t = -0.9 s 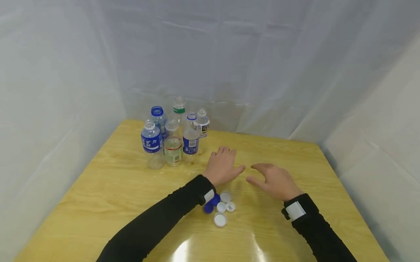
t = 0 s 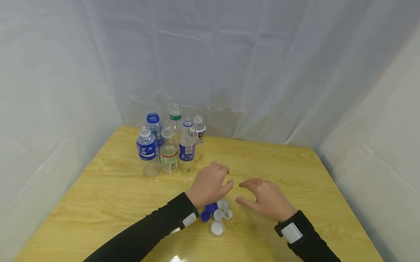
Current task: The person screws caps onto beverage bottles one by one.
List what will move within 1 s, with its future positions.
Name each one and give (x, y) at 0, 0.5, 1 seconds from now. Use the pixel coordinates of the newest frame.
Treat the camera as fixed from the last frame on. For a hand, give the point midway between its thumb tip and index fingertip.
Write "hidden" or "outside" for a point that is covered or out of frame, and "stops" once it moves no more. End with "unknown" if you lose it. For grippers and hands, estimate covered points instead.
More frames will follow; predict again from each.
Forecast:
left hand: (224, 175) (210, 165) (189, 139)
right hand: (232, 190) (230, 195) (228, 198)

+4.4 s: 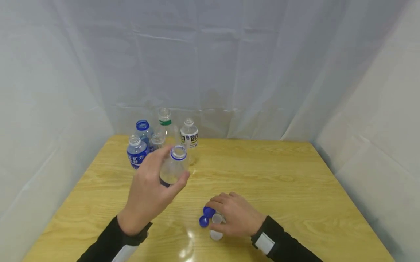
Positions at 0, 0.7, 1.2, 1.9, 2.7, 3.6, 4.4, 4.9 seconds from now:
clear Pepsi bottle: (173, 171) (177, 180) (179, 182) (180, 184) (185, 190) (189, 194) (191, 197) (194, 202)
small blue bottle cap: (204, 221) (204, 221) (204, 221) (204, 221) (207, 218) hidden (223, 186) (218, 186)
left hand: (177, 160) (184, 170) (181, 172) (182, 174) (188, 181) (192, 184) (196, 188) (199, 191)
right hand: (202, 213) (198, 214) (195, 218) (198, 220) (201, 216) (201, 203) (217, 189) (211, 184)

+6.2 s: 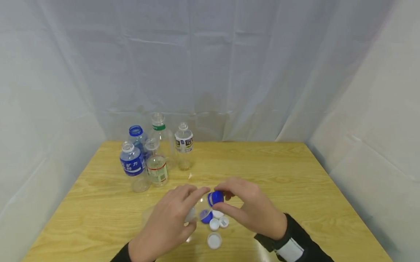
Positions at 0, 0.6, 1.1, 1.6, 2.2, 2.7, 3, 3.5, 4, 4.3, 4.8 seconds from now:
small blue bottle cap: (217, 197) (214, 200) (218, 202) (219, 203) (220, 205) (220, 204) (220, 207) (221, 207) (218, 207) (220, 206) (220, 203)
left hand: (197, 202) (195, 203) (199, 206) (200, 206) (200, 208) (201, 207) (200, 207) (201, 210) (200, 209) stops
right hand: (207, 197) (206, 202) (208, 203) (209, 201) (209, 206) (213, 206) (209, 206) (213, 208) (209, 206) (209, 206) (210, 203)

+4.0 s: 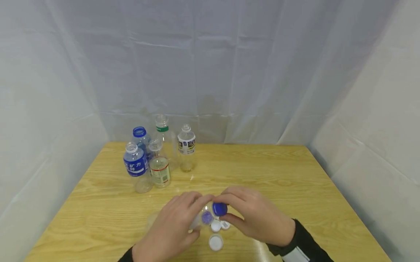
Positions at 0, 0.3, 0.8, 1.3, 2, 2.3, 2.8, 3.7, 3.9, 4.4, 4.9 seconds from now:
clear Pepsi bottle: (190, 220) (192, 218) (193, 217) (192, 215) (206, 207) (220, 192) (261, 178) (296, 163) stops
small blue bottle cap: (220, 209) (223, 207) (223, 203) (222, 202) (234, 191) (252, 174) (283, 154) (312, 140) stops
left hand: (202, 210) (203, 209) (203, 207) (202, 205) (206, 202) (202, 201) (201, 205) (197, 207) stops
right hand: (211, 207) (212, 207) (213, 204) (209, 201) (219, 192) (236, 175) (269, 155) (299, 141) stops

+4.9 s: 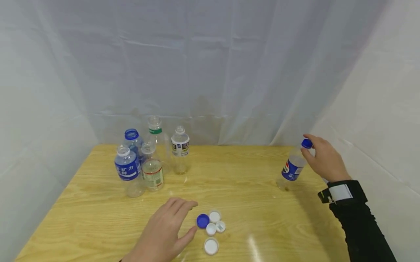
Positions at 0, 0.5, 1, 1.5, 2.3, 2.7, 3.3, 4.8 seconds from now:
left hand: (193, 212) (194, 212) (194, 213) (194, 213) (193, 214) (193, 214) (186, 210) (137, 178)
right hand: (295, 142) (295, 143) (273, 152) (249, 168) (218, 192) (208, 203) (200, 213) (204, 222)

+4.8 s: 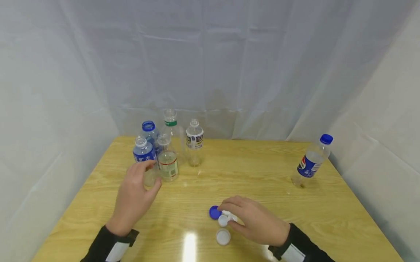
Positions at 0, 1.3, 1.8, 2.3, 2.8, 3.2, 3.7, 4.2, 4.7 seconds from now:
blue-label Pocari Sweat bottle: (146, 161) (146, 161) (146, 161) (147, 161) (144, 163) (145, 166) (157, 173) (169, 181) (175, 188)
left hand: (153, 169) (140, 150) (142, 149) (141, 150) (139, 153) (141, 156) (155, 164) (168, 171) (175, 178)
right hand: (216, 213) (215, 219) stops

